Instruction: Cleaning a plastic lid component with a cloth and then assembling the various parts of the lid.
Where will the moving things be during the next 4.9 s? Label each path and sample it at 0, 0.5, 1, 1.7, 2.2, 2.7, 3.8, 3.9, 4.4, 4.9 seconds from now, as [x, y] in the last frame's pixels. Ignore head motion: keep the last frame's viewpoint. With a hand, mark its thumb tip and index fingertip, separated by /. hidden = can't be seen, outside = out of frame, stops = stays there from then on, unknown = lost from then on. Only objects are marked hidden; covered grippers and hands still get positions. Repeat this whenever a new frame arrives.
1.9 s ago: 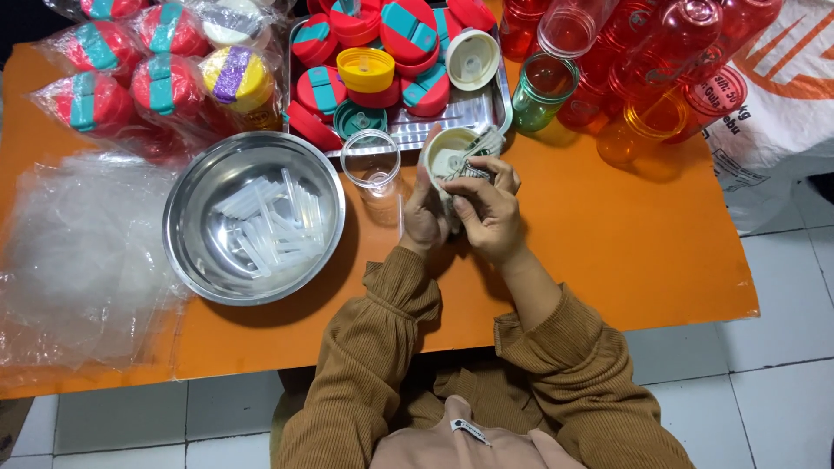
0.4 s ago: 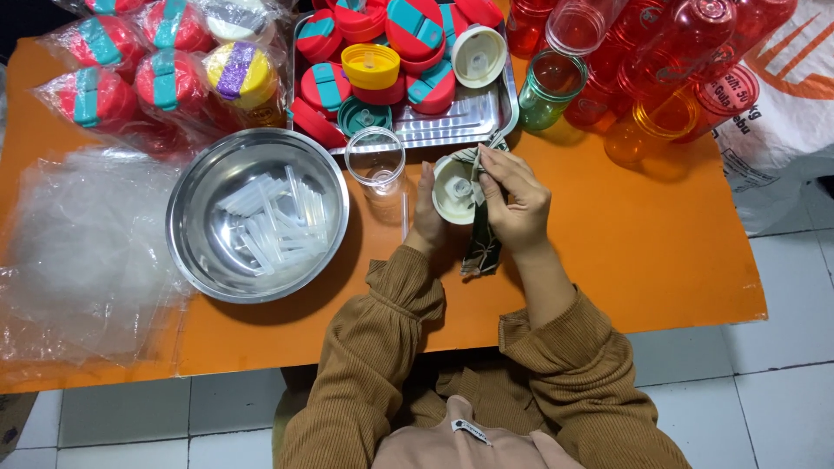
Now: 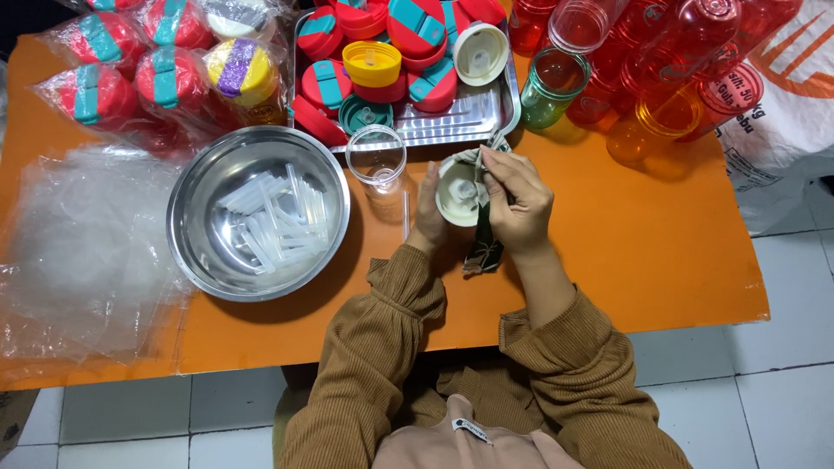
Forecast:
white lid with grey flip top: [464, 190] [459, 190] [472, 204] [469, 198] [450, 189] [441, 162] [426, 184] [424, 182] [414, 176] [418, 174]
green and white leaf-print cloth: [485, 228] [482, 231] [479, 235] [476, 233] [459, 233] [445, 233] [466, 234] [460, 238] stops
translucent plastic straw: [407, 215] [407, 215] [407, 215] [407, 215] [407, 215] hidden hidden hidden hidden [504, 142]
left hand: [429, 159]/[476, 159] [431, 166]/[473, 151] [444, 176]/[493, 176] [437, 172]/[475, 161] [410, 164]/[450, 150] [400, 163]/[432, 143] [385, 197]/[409, 147] [380, 196]/[406, 147] [364, 186]/[392, 139] [369, 184]/[397, 138]
right hand: [484, 169]/[481, 157] [492, 165]/[487, 156] [500, 165]/[494, 176] [491, 164]/[490, 160] [482, 173]/[481, 155] [449, 201]/[444, 195] [476, 183]/[472, 178] [449, 194]/[453, 191] [416, 222]/[421, 210] [486, 167]/[484, 169]

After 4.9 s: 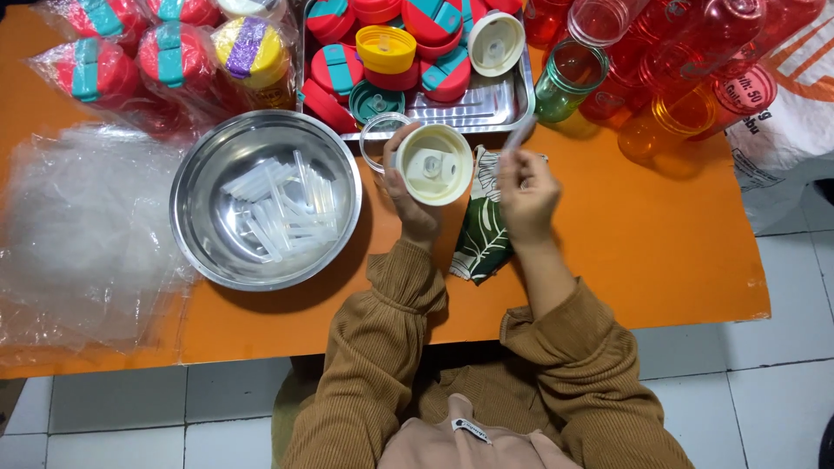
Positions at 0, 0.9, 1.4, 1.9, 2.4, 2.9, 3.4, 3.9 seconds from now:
white lid with grey flip top: [434, 165] [465, 173] [463, 176] [463, 174] [464, 174] [470, 169] [491, 181] [517, 162]
translucent plastic straw: [519, 135] [504, 195] [505, 181] [508, 178] [509, 175] [470, 135] [497, 161] [539, 132]
left hand: [385, 175]/[413, 128] [440, 175]/[454, 135] [445, 177]/[460, 138] [456, 182]/[455, 139] [455, 172]/[458, 136] [436, 139]/[482, 157] [437, 157]/[474, 177] [429, 140]/[367, 136]
right hand: [500, 161]/[498, 162] [491, 187]/[491, 181] [493, 175]/[489, 174] [491, 171]/[491, 170] [492, 167]/[492, 166] [522, 158]/[521, 136] [472, 222]/[521, 140] [496, 188]/[569, 137]

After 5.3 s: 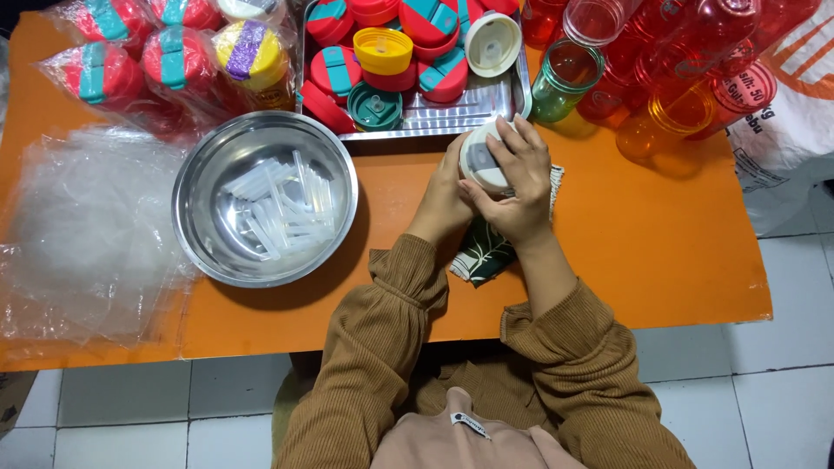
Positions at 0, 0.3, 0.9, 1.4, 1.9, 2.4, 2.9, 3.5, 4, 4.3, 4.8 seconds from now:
white lid with grey flip top: [491, 156] [495, 154] [504, 170] [497, 159] [492, 155] [500, 169] [501, 158] [500, 173] [497, 175] [487, 154] [476, 139]
clear plastic bottle: [472, 188] [472, 183] [482, 217] [480, 198] [471, 189] [482, 217] [481, 190] [478, 222] [475, 222] [469, 180] [464, 173]
left hand: [499, 196]/[471, 132] [495, 197]/[475, 137] [491, 204]/[509, 193] [507, 203]/[492, 156] [494, 198]/[472, 133] [489, 201]/[505, 181] [512, 208]/[491, 147] [484, 195]/[506, 196] [484, 195]/[502, 189] [496, 196]/[477, 136] [497, 184]/[466, 129]
right hand: [457, 179]/[489, 137] [470, 177]/[493, 139] [525, 190]/[508, 158] [490, 178]/[502, 149] [479, 183]/[504, 158] [522, 181]/[505, 161] [492, 178]/[504, 147] [520, 193]/[501, 162] [512, 197]/[498, 168] [465, 186]/[500, 131] [524, 176]/[545, 125]

